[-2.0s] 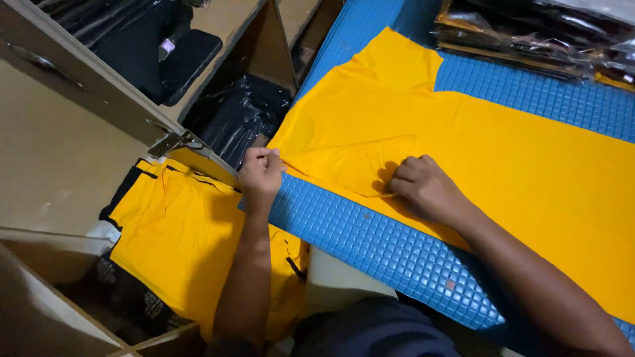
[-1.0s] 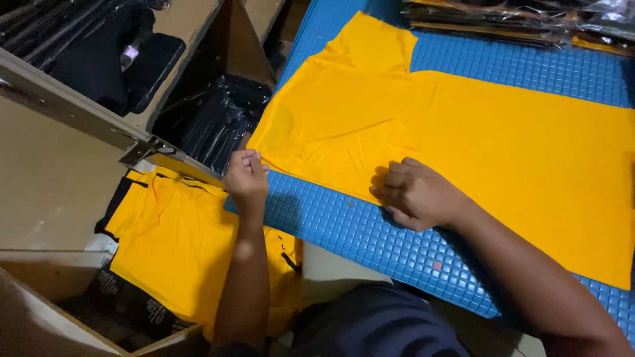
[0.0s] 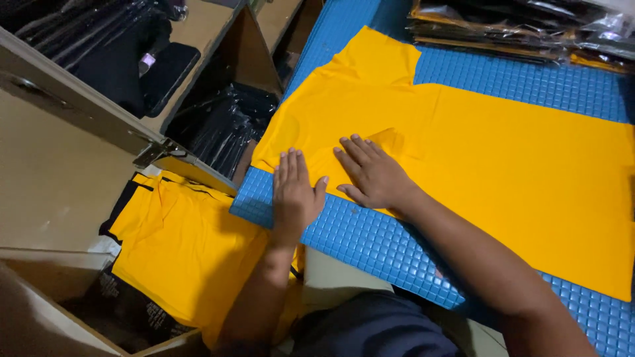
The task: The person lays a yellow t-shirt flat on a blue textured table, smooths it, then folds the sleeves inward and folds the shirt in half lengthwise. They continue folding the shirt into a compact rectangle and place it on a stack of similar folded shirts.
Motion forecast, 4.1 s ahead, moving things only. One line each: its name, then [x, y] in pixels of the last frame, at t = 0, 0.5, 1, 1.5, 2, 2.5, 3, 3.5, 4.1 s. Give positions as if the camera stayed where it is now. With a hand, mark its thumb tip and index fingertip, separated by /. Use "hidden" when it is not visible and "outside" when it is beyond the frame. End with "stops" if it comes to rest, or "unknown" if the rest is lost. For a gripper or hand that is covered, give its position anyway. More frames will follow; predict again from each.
yellow t-shirt: [435, 159] [440, 159] [440, 159] [440, 159] [440, 167] [435, 195] stops
left hand: [325, 179]/[302, 153] [315, 172]/[284, 151] [317, 166]/[295, 143] [353, 166]/[333, 133] [410, 184]/[405, 146] [402, 205]/[392, 164] [435, 156]/[429, 123] [421, 135]/[411, 109] [355, 112]/[336, 92]
right hand: [338, 189]/[336, 151] [361, 168]/[398, 127] [369, 161]/[403, 123] [382, 177]/[407, 137] [524, 235]/[556, 197] [526, 258]/[561, 224] [465, 171]/[480, 136] [552, 174]/[585, 134] [348, 94]/[345, 72]

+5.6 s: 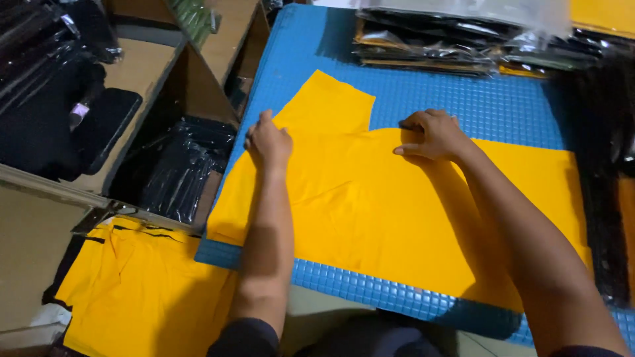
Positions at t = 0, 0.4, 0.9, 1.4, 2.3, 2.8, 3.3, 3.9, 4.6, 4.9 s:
yellow t-shirt: [392, 204] [397, 208] [402, 210] [392, 230] [391, 230] [392, 230] [390, 228] [388, 230] [396, 228] [398, 188]
left hand: [282, 133]/[270, 114] [291, 135]/[284, 129] [272, 141]/[266, 132] [252, 181]/[251, 176] [381, 222]/[379, 211] [374, 214]/[371, 207] [368, 209]/[377, 212] [374, 224]/[370, 215] [379, 233]/[376, 209] [370, 184]/[367, 166]
right hand: [395, 151]/[403, 125] [401, 158]/[407, 139] [409, 160]/[418, 151] [407, 208]/[414, 198] [502, 235]/[510, 220] [572, 247]/[574, 236] [586, 270]/[588, 258] [584, 270]/[588, 258] [515, 263]/[537, 238] [498, 203]/[516, 182]

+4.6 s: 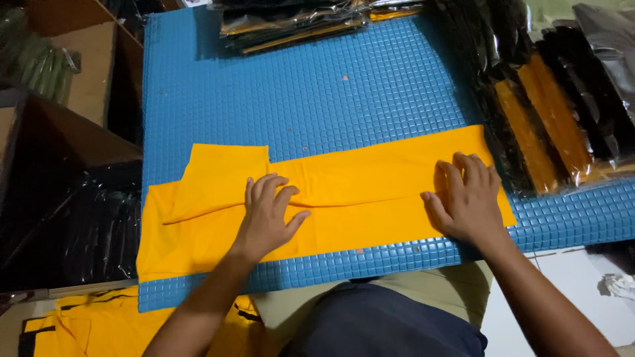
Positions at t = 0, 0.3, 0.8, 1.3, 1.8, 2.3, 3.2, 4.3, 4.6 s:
yellow t-shirt: [327, 202] [315, 164] [307, 160] [309, 162] [304, 163] [302, 165] [297, 171] [304, 164] [301, 150]
left hand: [307, 214]/[296, 193] [284, 171]/[275, 155] [289, 172]/[289, 165] [167, 161]/[168, 161] [130, 187]/[136, 179] [139, 180]/[139, 183] [187, 242]/[169, 233] [150, 211]/[134, 191] [169, 232]/[138, 209]
right hand: [429, 195]/[441, 165] [400, 146]/[410, 120] [425, 115]/[431, 101] [288, 142]/[280, 117] [225, 134]/[214, 115] [250, 225]/[244, 232] [261, 219]/[254, 215] [301, 170]/[297, 134] [312, 149]/[292, 117]

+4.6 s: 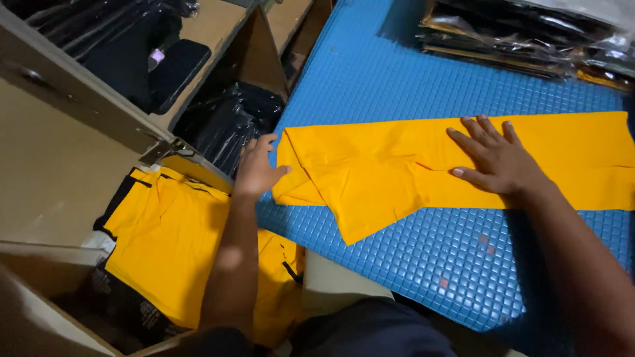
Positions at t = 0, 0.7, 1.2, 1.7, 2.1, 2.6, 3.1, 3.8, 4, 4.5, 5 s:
yellow t-shirt: [446, 164] [446, 164] [451, 162] [443, 161] [446, 163] [434, 163] [434, 161] [440, 163] stops
left hand: [289, 168]/[277, 136] [285, 132]/[291, 126] [288, 136]/[296, 139] [391, 220]/[389, 209] [400, 211]/[397, 197] [420, 167]/[431, 164] [430, 171]/[433, 167] [455, 161]/[451, 133] [448, 154]/[432, 132] [448, 156]/[428, 132] [366, 145]/[368, 123]
right hand: [455, 168]/[448, 129] [368, 242]/[361, 216] [370, 222]/[377, 219] [433, 181]/[434, 165] [438, 178]/[443, 164] [574, 169]/[578, 154] [605, 157]/[604, 150] [518, 140]/[528, 117] [552, 134]/[577, 111] [458, 143]/[468, 112] [434, 153]/[447, 120]

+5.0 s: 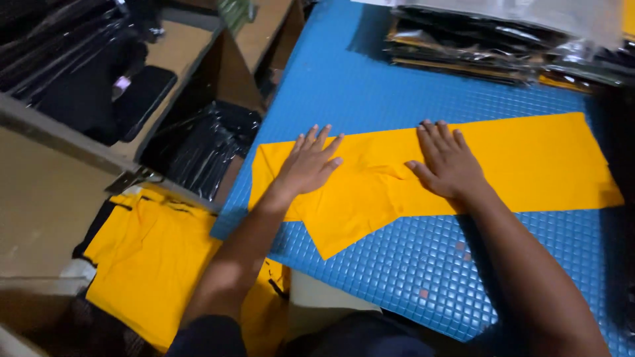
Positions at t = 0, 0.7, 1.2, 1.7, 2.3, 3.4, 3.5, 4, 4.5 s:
left hand: [340, 159]/[342, 137] [302, 212]/[310, 205] [320, 247]/[317, 221] [314, 217]/[322, 217] [294, 181]/[295, 155] [298, 162]/[291, 162] [301, 153]/[297, 156] [300, 150]/[296, 147] [292, 148]/[288, 147]
right hand: [408, 164]/[419, 130] [374, 213]/[373, 190] [360, 227]/[364, 221] [337, 254]/[343, 219] [324, 238]/[326, 233] [366, 135]/[368, 152] [373, 136]/[375, 135] [379, 153]/[376, 154] [380, 152]/[376, 144]

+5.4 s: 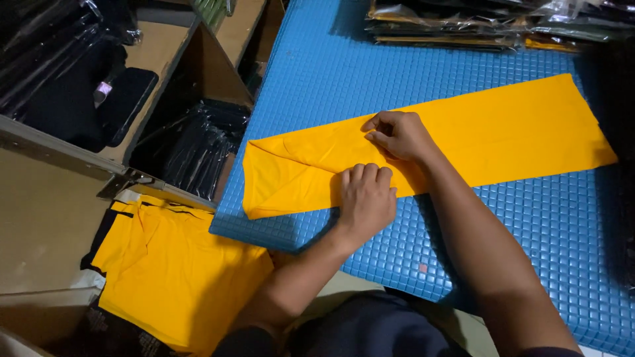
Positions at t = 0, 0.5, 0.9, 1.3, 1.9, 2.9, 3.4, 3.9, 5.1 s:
yellow t-shirt: [415, 150] [413, 151] [410, 150] [410, 150] [412, 150] [412, 157] [408, 157] [399, 149] [409, 140]
left hand: [395, 190]/[391, 176] [281, 145]/[278, 141] [274, 143]/[270, 144] [296, 146]/[293, 135] [303, 158]/[266, 144] [339, 155]/[333, 127] [386, 158]/[373, 128] [377, 147]/[372, 119] [576, 229]/[582, 228]
right hand: [368, 135]/[366, 128] [369, 132]/[367, 130] [372, 132]/[369, 129] [351, 144]/[349, 127] [341, 175]/[340, 137] [413, 174]/[439, 132] [470, 178]/[493, 138] [553, 179]/[578, 160] [573, 144]/[569, 120]

